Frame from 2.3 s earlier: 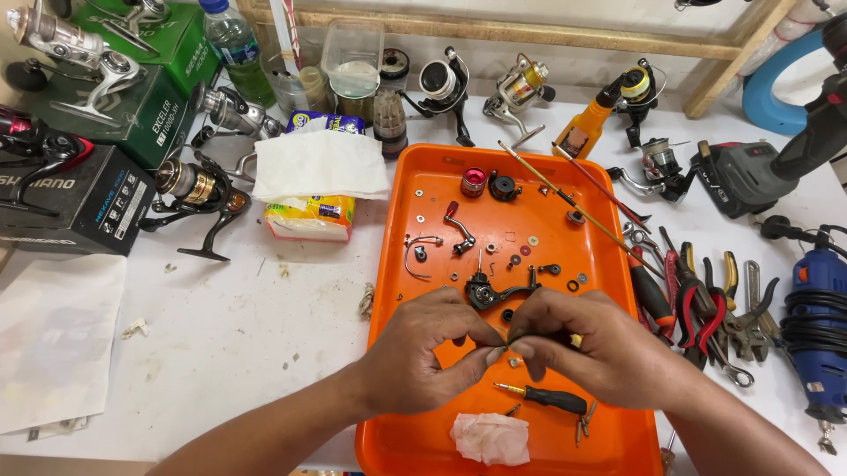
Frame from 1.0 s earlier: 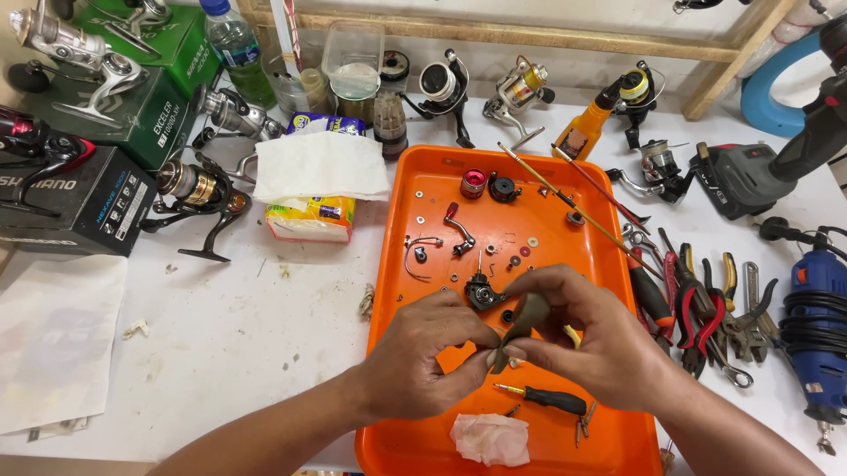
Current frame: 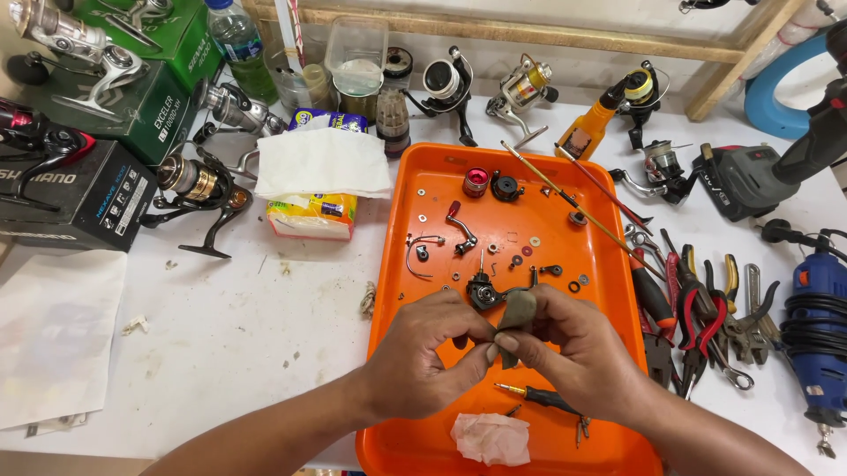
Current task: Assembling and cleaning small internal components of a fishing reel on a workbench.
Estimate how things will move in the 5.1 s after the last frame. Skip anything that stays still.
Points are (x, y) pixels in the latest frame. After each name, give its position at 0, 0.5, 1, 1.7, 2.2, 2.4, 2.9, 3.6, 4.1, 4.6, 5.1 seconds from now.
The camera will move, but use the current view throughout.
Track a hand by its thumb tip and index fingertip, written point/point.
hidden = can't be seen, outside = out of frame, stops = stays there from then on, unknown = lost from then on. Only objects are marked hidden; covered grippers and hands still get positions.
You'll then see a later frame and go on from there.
dark green sandpaper strip: (516, 317) (518, 317) (516, 315) (520, 314) (518, 312) (518, 310) (516, 307) (513, 302) (516, 302) (565, 270) (509, 301)
right hand: (503, 340)/(515, 337) (507, 338)/(512, 337) (506, 336)/(512, 334) (506, 341)/(506, 334) (504, 338)/(511, 335) (502, 334)/(509, 332) (501, 330)/(509, 328) (503, 327)/(510, 323) (501, 326)/(508, 321) (557, 291)/(556, 283) (503, 333)/(512, 326)

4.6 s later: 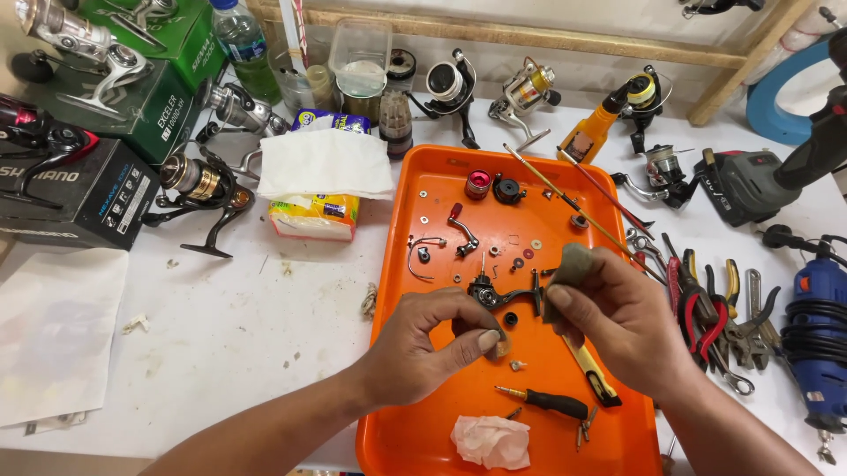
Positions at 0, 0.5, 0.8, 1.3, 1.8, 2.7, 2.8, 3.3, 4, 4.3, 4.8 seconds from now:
dark green sandpaper strip: (568, 274) (512, 304) (513, 305) (512, 301) (513, 301) (525, 286) (538, 282) (584, 332) (576, 355) hidden hidden
crumpled white tissue: (491, 442) (491, 442) (491, 442) (491, 442) (491, 442) (491, 442) (491, 442) (491, 442) (481, 451) (491, 403) (499, 405)
tiny metal reel part: (502, 336) hidden hidden hidden hidden (514, 357) (514, 361) (489, 373) (469, 372) hidden hidden
left hand: (496, 336)/(500, 342) (508, 350)/(500, 351) (510, 350)/(499, 348) (508, 347)/(503, 350) (507, 348)/(499, 352) (511, 355)/(508, 358) (506, 358)/(514, 360) (488, 375)/(488, 372) (463, 371)/(468, 373) (480, 379)/(471, 382) (475, 385)/(477, 388)
right hand: (559, 294)/(558, 286) (505, 335)/(513, 329) (502, 337)/(516, 330) (503, 329)/(518, 329) (504, 330)/(518, 329) (516, 310)/(522, 306) (536, 303)/(538, 295) (570, 337)/(580, 332) (473, 452)/(499, 444) (483, 378)/(491, 368) (483, 386)/(500, 374)

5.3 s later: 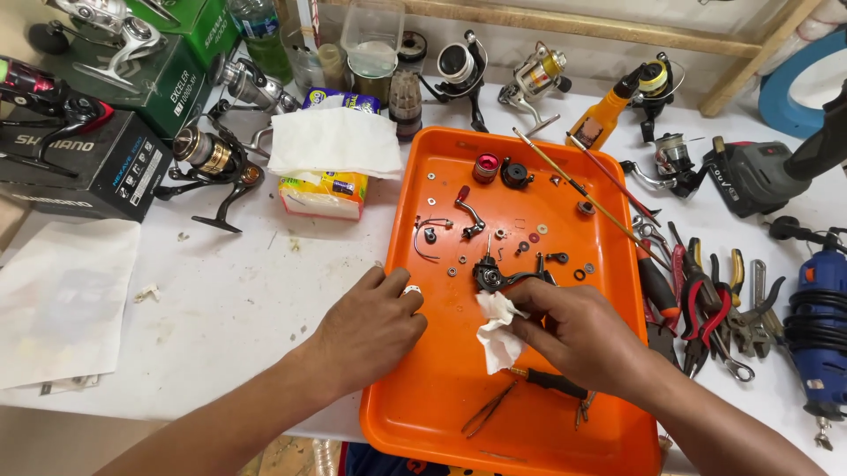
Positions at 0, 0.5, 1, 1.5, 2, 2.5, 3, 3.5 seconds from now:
crumpled white tissue: (499, 332) (512, 298) (524, 296) (516, 279) (515, 283) (508, 289) (518, 283) (520, 288)
left hand: (402, 318)/(391, 338) (496, 299)/(504, 294) (526, 296)/(511, 309) (498, 265)/(518, 297) (514, 282)/(507, 310) (512, 284)/(491, 311) (524, 303)/(489, 303) (516, 294)/(494, 304)
right hand: (511, 322)/(501, 307) (527, 303)/(539, 317) (539, 287)/(538, 305) (528, 288)/(542, 305) (519, 295)/(520, 306) (517, 301)/(505, 318) (527, 286)/(517, 305) (524, 294)/(523, 309)

